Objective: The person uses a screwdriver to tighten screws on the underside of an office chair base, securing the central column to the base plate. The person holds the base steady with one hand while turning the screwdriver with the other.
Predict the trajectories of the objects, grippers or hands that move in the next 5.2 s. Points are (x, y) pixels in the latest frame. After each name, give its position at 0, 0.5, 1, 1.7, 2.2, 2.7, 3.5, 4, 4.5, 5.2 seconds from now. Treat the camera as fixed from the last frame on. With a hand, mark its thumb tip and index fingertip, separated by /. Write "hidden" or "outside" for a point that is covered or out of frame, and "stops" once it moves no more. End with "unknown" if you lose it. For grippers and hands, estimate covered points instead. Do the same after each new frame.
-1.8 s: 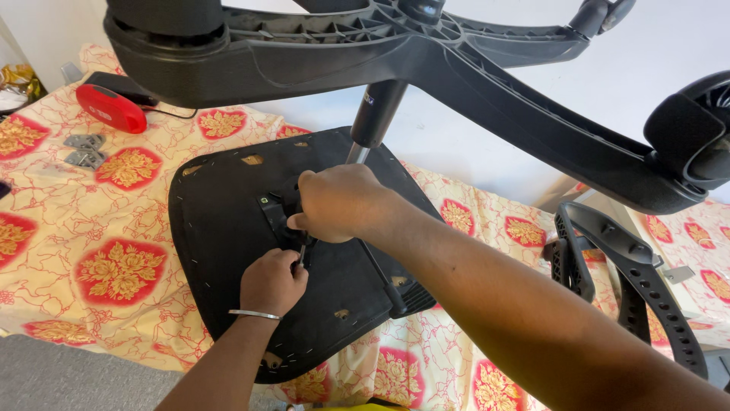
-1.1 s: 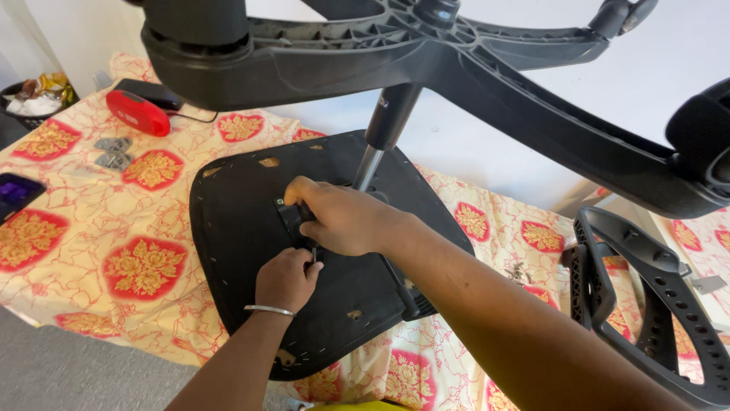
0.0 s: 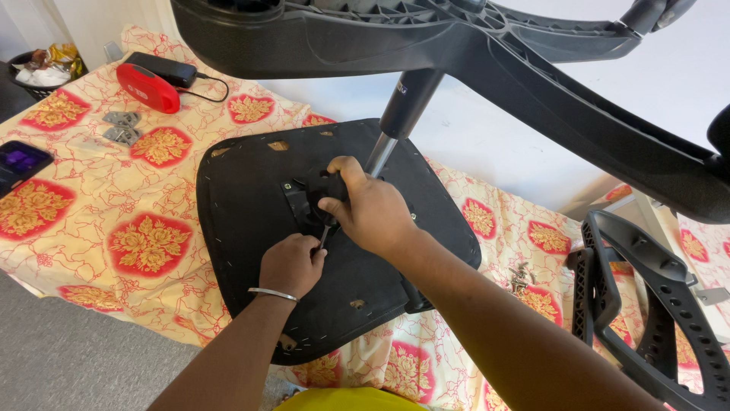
black-handled screwdriver: (327, 224) (327, 223) (329, 221) (318, 223) (330, 224) (350, 230) (343, 228) (338, 226) stops
right hand: (326, 203)/(338, 167) (329, 204)/(331, 164) (330, 202)/(331, 157) (305, 216)/(310, 174) (318, 220)/(327, 188) (350, 228)/(368, 198) (346, 235)/(356, 200) (341, 227)/(350, 187) (341, 217)/(354, 177) (343, 221)/(359, 181)

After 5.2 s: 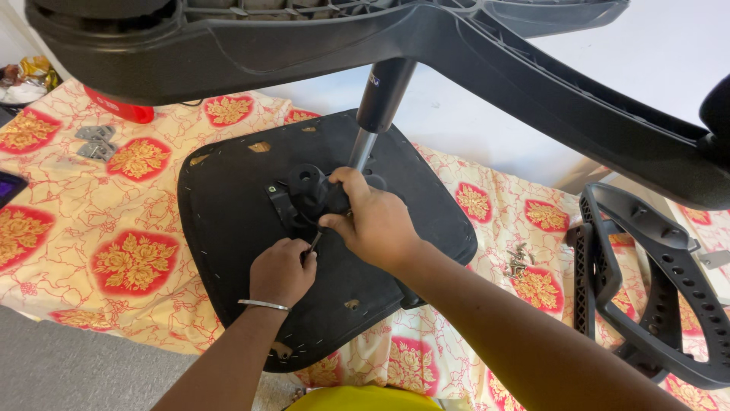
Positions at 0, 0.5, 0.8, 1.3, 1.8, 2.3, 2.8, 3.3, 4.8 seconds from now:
right hand: (326, 221)/(339, 178) (307, 221)/(317, 178) (303, 217)/(308, 175) (307, 212)/(313, 169) (317, 203)/(328, 161) (316, 208)/(319, 165) (321, 203)/(321, 155) (333, 201)/(333, 161) (338, 198)/(360, 168)

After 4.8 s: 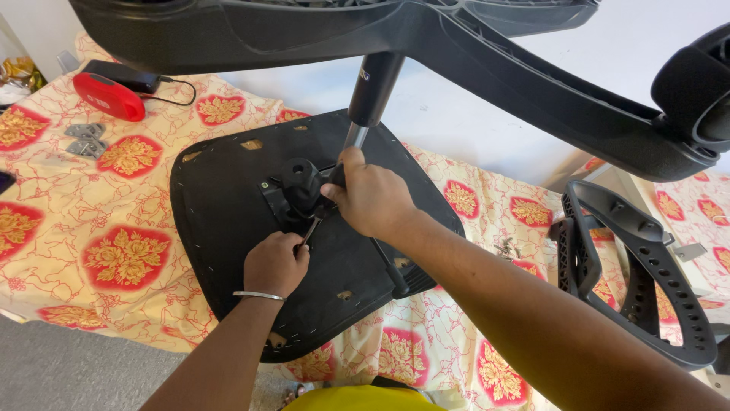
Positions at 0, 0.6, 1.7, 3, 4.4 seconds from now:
right hand: (330, 190)/(350, 162) (330, 197)/(341, 167) (334, 203)/(318, 170) (349, 202)/(329, 174) (339, 208)/(321, 181)

